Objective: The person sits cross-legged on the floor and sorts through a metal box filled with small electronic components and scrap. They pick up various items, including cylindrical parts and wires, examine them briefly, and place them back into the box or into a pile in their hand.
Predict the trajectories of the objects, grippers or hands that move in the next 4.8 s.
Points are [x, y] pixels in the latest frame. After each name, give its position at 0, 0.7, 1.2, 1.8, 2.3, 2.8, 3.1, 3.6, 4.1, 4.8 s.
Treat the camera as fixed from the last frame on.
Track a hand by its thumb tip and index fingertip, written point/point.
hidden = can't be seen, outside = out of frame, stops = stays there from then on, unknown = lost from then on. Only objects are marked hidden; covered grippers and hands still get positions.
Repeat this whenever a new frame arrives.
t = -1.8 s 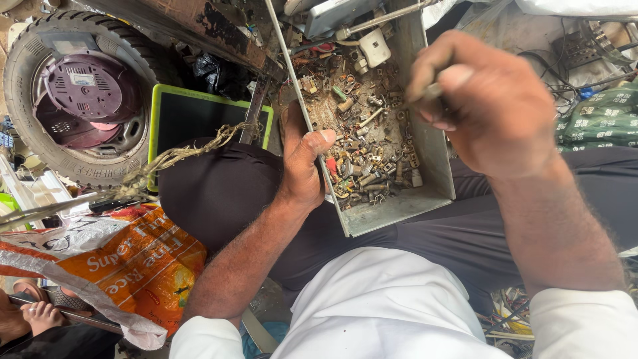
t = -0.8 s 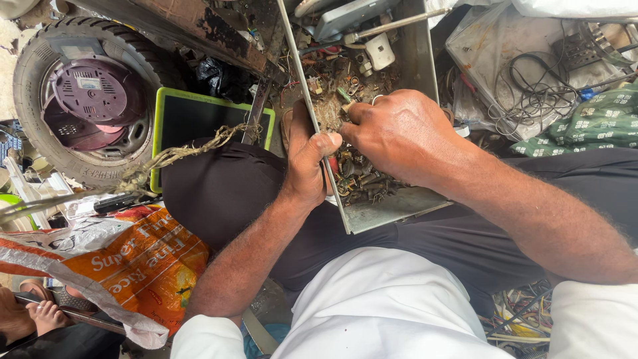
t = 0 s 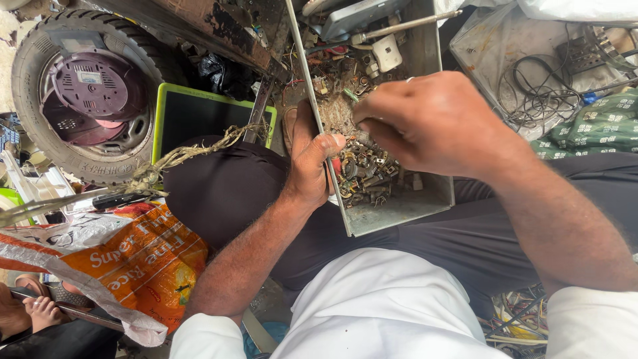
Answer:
right hand: [372, 127]/[370, 117] [367, 146]/[364, 135] [355, 152]/[363, 145] [372, 123]/[371, 139] [357, 163]/[356, 153] [459, 92]/[436, 130] [361, 167]/[363, 158] [374, 179]/[373, 163] [431, 136]/[420, 145] [390, 186]/[380, 174]

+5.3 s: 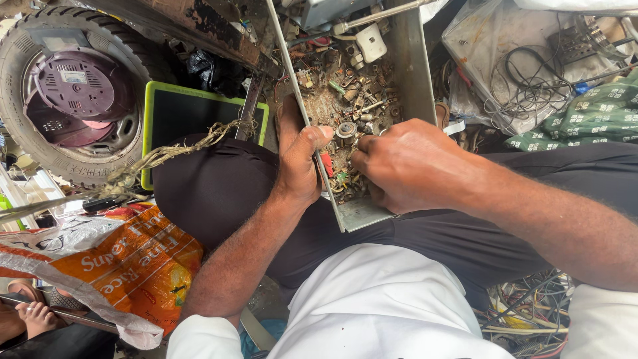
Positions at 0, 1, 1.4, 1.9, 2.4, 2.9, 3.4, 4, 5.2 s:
handful of bolts and brass fittings: hidden [410, 101] hidden hidden hidden hidden hidden hidden [439, 107]
right hand: [383, 187]/[365, 160] [429, 93]/[399, 99] [367, 184]/[353, 177] [385, 170]/[355, 166] [372, 181]/[371, 172] [375, 183]/[363, 176] [379, 180]/[378, 175] [390, 176]/[388, 173] [491, 62]/[434, 51]

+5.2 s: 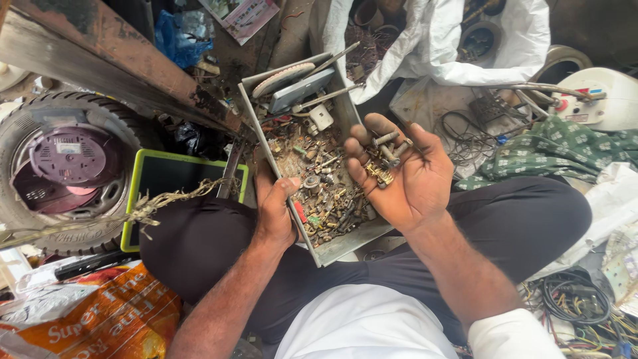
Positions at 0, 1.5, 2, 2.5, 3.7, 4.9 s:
left hand: [292, 183]/[288, 148] [296, 188]/[305, 182] [288, 185]/[285, 158] [286, 184]/[286, 166] [286, 185]/[285, 159] [291, 184]/[288, 164]
right hand: [417, 125]/[373, 119] [482, 130]/[470, 118] [334, 228]/[326, 221] [339, 223]/[343, 210] [331, 222]/[325, 205] [323, 212]/[314, 208]

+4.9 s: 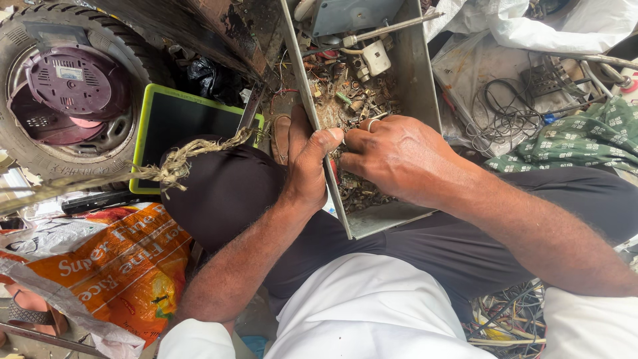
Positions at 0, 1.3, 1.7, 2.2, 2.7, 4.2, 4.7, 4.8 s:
handful of small brass nuts and terminals: hidden hidden hidden hidden hidden [439, 138] [438, 122] hidden
right hand: [363, 167]/[354, 161] [397, 142]/[396, 137] [416, 136]/[410, 125] [389, 143]/[385, 136] [388, 153]/[377, 148] [448, 147]/[438, 156] [467, 98]/[426, 115] [479, 93]/[452, 138]

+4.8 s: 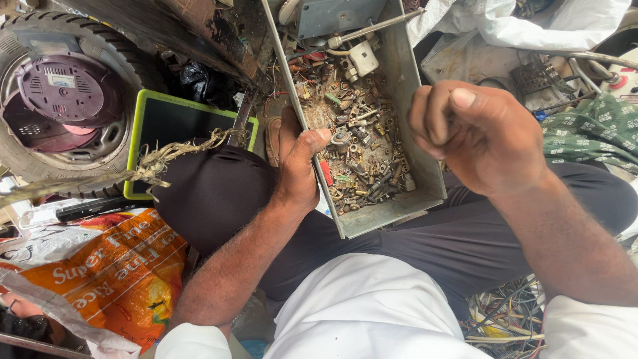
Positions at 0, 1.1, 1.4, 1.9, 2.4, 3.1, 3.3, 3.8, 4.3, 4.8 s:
handful of small brass nuts and terminals: hidden hidden hidden hidden hidden hidden [417, 117] [410, 119] [402, 121] [395, 122]
left hand: [320, 137]/[320, 110] [321, 144]/[323, 112] [322, 144]/[321, 104] [325, 144]/[323, 105] [322, 140]/[319, 108] [316, 137]/[316, 110] [316, 144]/[314, 109] [320, 143]/[318, 111] [320, 143]/[318, 109] [322, 131]/[318, 93]
right hand: [468, 95]/[443, 140] [415, 128]/[409, 118] [362, 159]/[363, 151] [353, 173]/[348, 150] [365, 141]/[365, 147] [358, 163]/[356, 146] [432, 98]/[402, 119] [381, 153]/[361, 144] [366, 160]/[361, 147] [408, 121]/[393, 116]

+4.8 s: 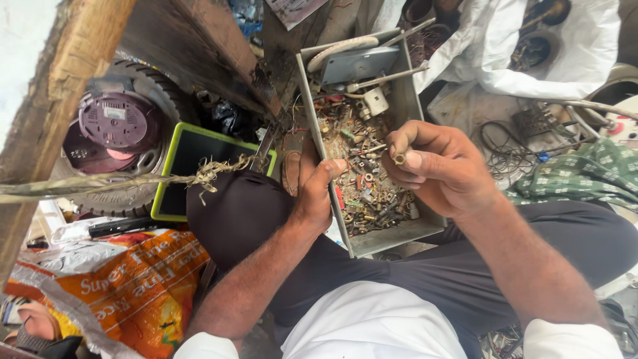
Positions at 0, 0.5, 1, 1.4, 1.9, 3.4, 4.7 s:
left hand: [336, 165]/[333, 131] [334, 166]/[336, 148] [334, 167]/[334, 150] [337, 167]/[334, 150] [335, 166]/[336, 148] [331, 166]/[333, 126] [333, 164]/[340, 134]
right hand: [412, 159]/[400, 155] [434, 110]/[422, 159] [406, 177]/[400, 177] [395, 185]/[396, 185] [403, 184]/[402, 175] [567, 117]/[542, 107] [415, 147]/[424, 117]

